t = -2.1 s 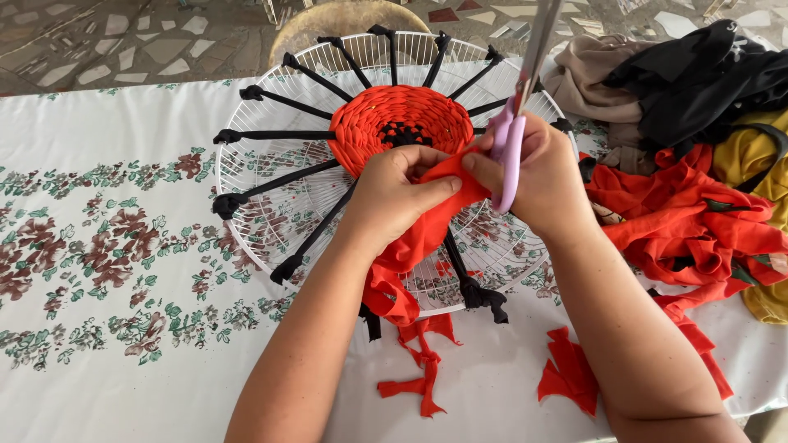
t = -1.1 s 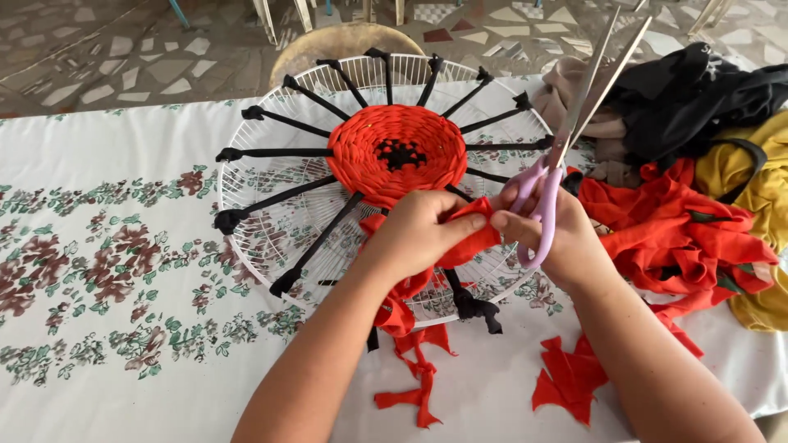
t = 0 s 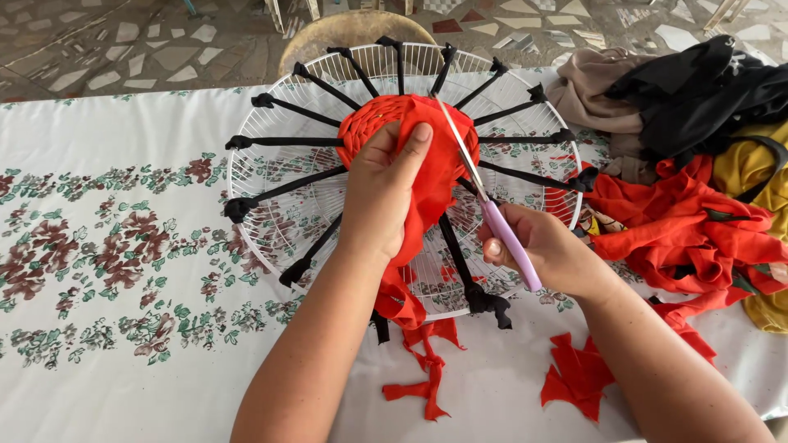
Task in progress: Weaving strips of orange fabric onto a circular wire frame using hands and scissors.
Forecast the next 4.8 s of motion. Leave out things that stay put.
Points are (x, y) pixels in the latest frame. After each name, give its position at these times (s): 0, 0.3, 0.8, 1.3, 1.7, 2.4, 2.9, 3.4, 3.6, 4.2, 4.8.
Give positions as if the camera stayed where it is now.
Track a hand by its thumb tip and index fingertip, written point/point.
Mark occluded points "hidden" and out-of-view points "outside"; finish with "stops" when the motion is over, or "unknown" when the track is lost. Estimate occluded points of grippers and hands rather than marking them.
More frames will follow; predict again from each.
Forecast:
purple-handled scissors: (481, 194) (484, 189) (476, 198) (477, 201) (479, 199) (479, 202) (491, 213) (503, 221) (507, 223) (504, 227) (591, 62)
long orange fabric strip: (421, 215) (428, 216) (401, 218) (391, 225) (393, 233) (388, 234) (389, 236) (396, 241) (399, 241) (403, 252) (440, 172)
left hand: (426, 128)/(427, 140) (431, 124)/(436, 144) (403, 110)/(411, 132) (406, 114)/(408, 144) (425, 139)/(426, 162) (421, 144)/(416, 159) (415, 161)/(417, 170) (432, 193)/(436, 188) (440, 197)/(443, 194) (449, 209)/(447, 209) (459, 198)/(451, 126)
right hand: (482, 245)/(484, 245) (487, 240)/(485, 246) (479, 252)/(491, 263) (484, 256)/(493, 264) (488, 257)/(492, 260) (487, 259)/(495, 260) (504, 273)/(524, 271) (527, 284)/(540, 273) (538, 279)/(539, 276) (538, 277)/(536, 273) (499, 117)/(514, 89)

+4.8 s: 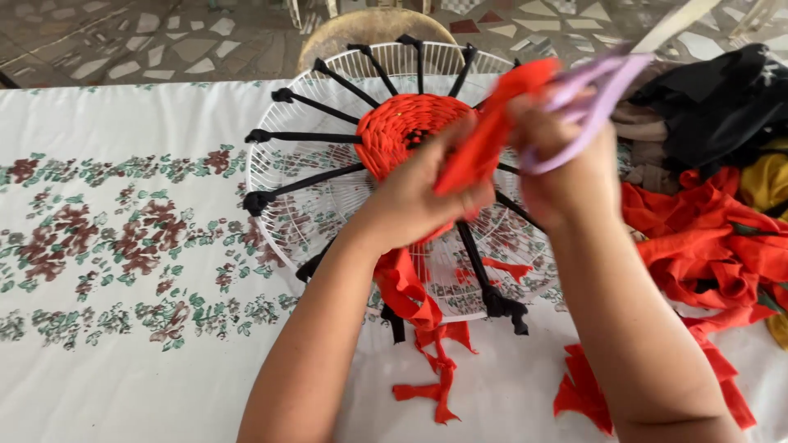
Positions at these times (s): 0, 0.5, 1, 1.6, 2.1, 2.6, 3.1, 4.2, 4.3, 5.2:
purple-handled scissors: (628, 59) (754, 110) (470, 122) (497, 113) (522, 101) (543, 89) (496, 127) (604, 84) (607, 77) (597, 71)
long orange fabric strip: (465, 166) (562, 135) (445, 197) (459, 187) (455, 184) (451, 184) (456, 203) (493, 170) (495, 164) (482, 181)
left hand: (487, 192)/(478, 120) (375, 160)/(372, 162) (432, 155)/(424, 123) (443, 165)/(451, 164) (457, 131)/(444, 171) (431, 130)/(433, 122) (462, 141)/(478, 148) (475, 173)/(501, 178) (490, 173)/(506, 185) (482, 152)/(454, 156)
right hand: (528, 112)/(544, 85) (719, 94)/(737, 90) (449, 202)/(458, 169) (462, 199)/(466, 170) (483, 218)/(482, 174) (471, 184)/(488, 152) (471, 203)/(477, 165) (510, 153)/(529, 125) (516, 150)/(529, 123) (515, 147)/(532, 130)

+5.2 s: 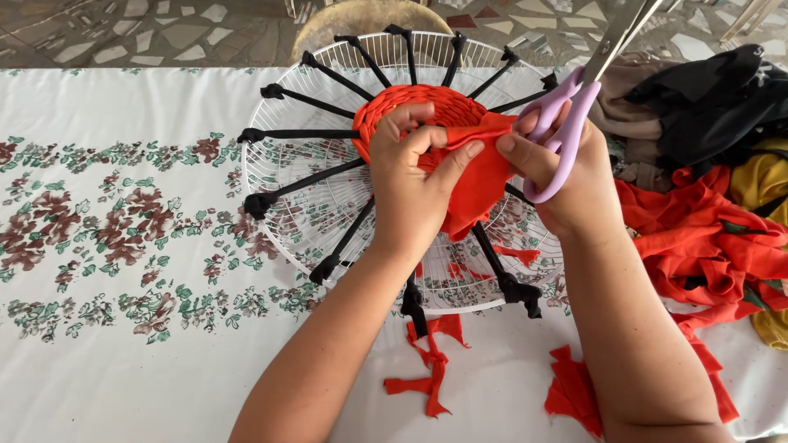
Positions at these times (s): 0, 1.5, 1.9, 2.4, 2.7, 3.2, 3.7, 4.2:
purple-handled scissors: (592, 68) (569, 69) (510, 167) (491, 180) (493, 178) (495, 185) (491, 196) (493, 199)
long orange fabric strip: (477, 178) (471, 175) (427, 196) (450, 193) (446, 196) (446, 197) (434, 191) (427, 191)
left hand: (476, 149)/(448, 153) (462, 152)/(465, 135) (389, 100)/(410, 118) (436, 115)/(439, 133) (437, 107)/(423, 164) (434, 108)/(417, 168) (434, 127)/(397, 180) (431, 130)/(401, 180)
right hand: (509, 144)/(526, 127) (524, 145)/(524, 132) (519, 219)/(509, 220) (501, 229)/(495, 234) (499, 233)/(505, 239) (493, 240)/(510, 249) (499, 246)/(508, 250) (497, 253)/(511, 256)

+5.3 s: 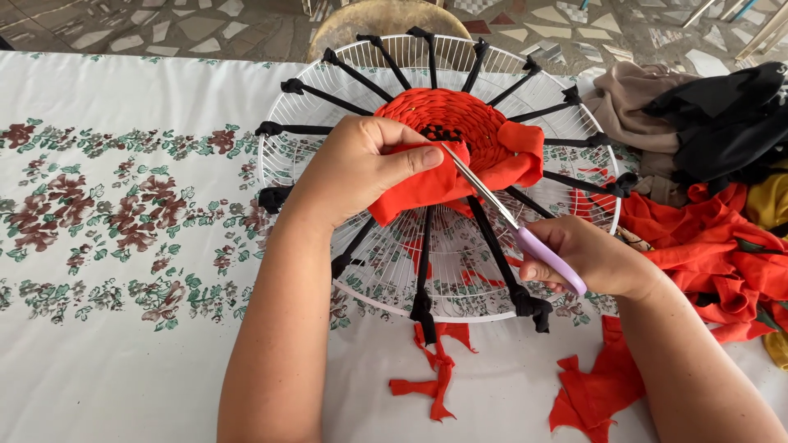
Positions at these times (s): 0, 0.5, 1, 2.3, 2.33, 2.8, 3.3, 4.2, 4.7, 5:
purple-handled scissors: (508, 218) (505, 227) (511, 232) (556, 124) (561, 122) (553, 120) (589, 111) (606, 109) (622, 102) (619, 105)
long orange fabric strip: (437, 185) (434, 204) (440, 217) (455, 211) (455, 211) (462, 197) (460, 193) (474, 210) (494, 171) (489, 191)
left hand: (441, 159)/(436, 158) (444, 186)/(436, 188) (448, 205)/(447, 203) (483, 181)/(465, 173) (485, 182)/(464, 176) (504, 218)/(490, 178) (482, 160)/(477, 151) (513, 183)/(510, 168) (518, 192)/(511, 135) (514, 185)/(519, 159)
right hand: (513, 273)/(531, 272) (516, 285)/(537, 281) (532, 297)/(547, 281) (483, 194)/(511, 177) (486, 194)/(513, 177) (489, 195)/(513, 181) (502, 190)/(528, 168) (506, 186)/(531, 165) (527, 188)/(547, 161) (526, 186)/(545, 160)

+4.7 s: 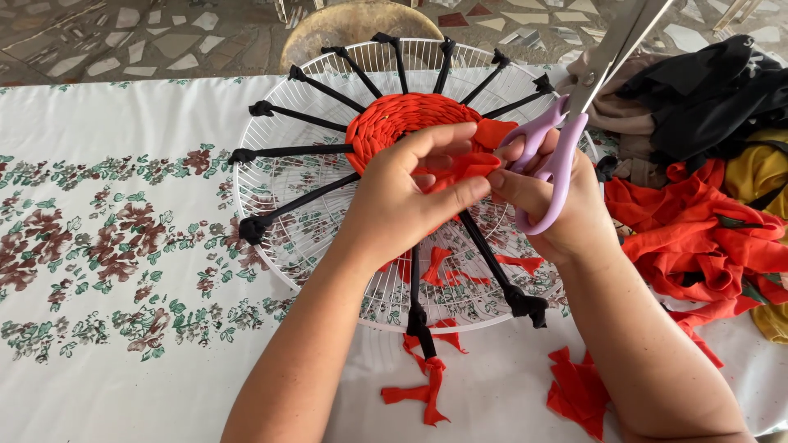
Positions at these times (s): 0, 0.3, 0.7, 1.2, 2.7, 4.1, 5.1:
purple-handled scissors: (581, 94) (578, 96) (572, 99) (566, 103) (462, 147) (725, 158) (551, 139)
long orange fabric strip: (462, 172) (459, 192) (462, 192) (457, 174) (430, 194) (520, 219) (466, 276)
left hand: (484, 192)/(475, 135) (481, 185)/(485, 159) (474, 186)/(467, 116) (481, 190)/(485, 122) (422, 128)/(419, 121) (405, 137)/(402, 138) (359, 284)/(358, 282)
right hand: (498, 185)/(514, 158) (497, 184)/(513, 156) (493, 182)/(514, 154) (493, 182)/(509, 155) (464, 206)/(503, 175) (703, 232)/(675, 202) (565, 199)/(545, 186)

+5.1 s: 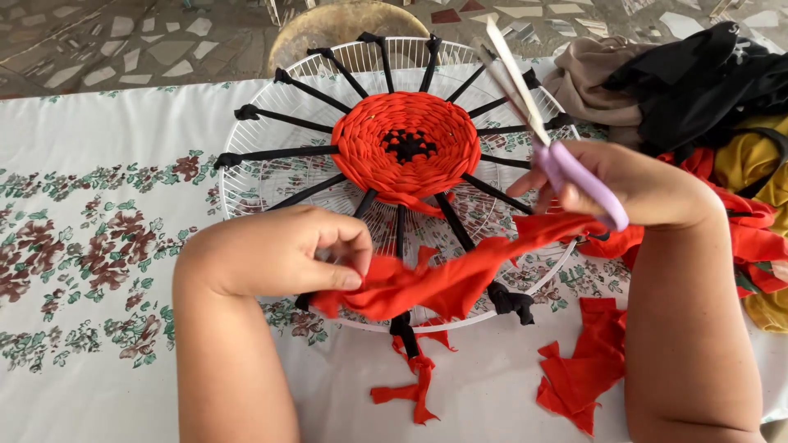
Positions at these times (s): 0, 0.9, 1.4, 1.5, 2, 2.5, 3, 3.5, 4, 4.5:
purple-handled scissors: (539, 133) (403, 104) stops
long orange fabric strip: (456, 273) (442, 242) (457, 259) (456, 264) (453, 250) stops
round white wire frame with orange weaving: (404, 162) (404, 162) (404, 162) (411, 148) (411, 134) stops
left hand: (349, 284)/(348, 281) (421, 149)/(403, 137) (423, 206)/(425, 209) (434, 201)/(429, 201) (436, 154)/(440, 154) (433, 146)/(434, 141) (438, 164)/(437, 152) (437, 166)/(447, 151) (437, 156)/(435, 149) (437, 153)/(439, 127)
right hand: (554, 193)/(535, 181) (425, 121)/(395, 120) (466, 148)/(460, 146) (484, 149)/(471, 143) (465, 146)/(452, 147) (458, 152)/(457, 148) (455, 167)/(456, 146) (454, 163)/(457, 138) (442, 166)/(443, 156) (448, 176)/(446, 169)

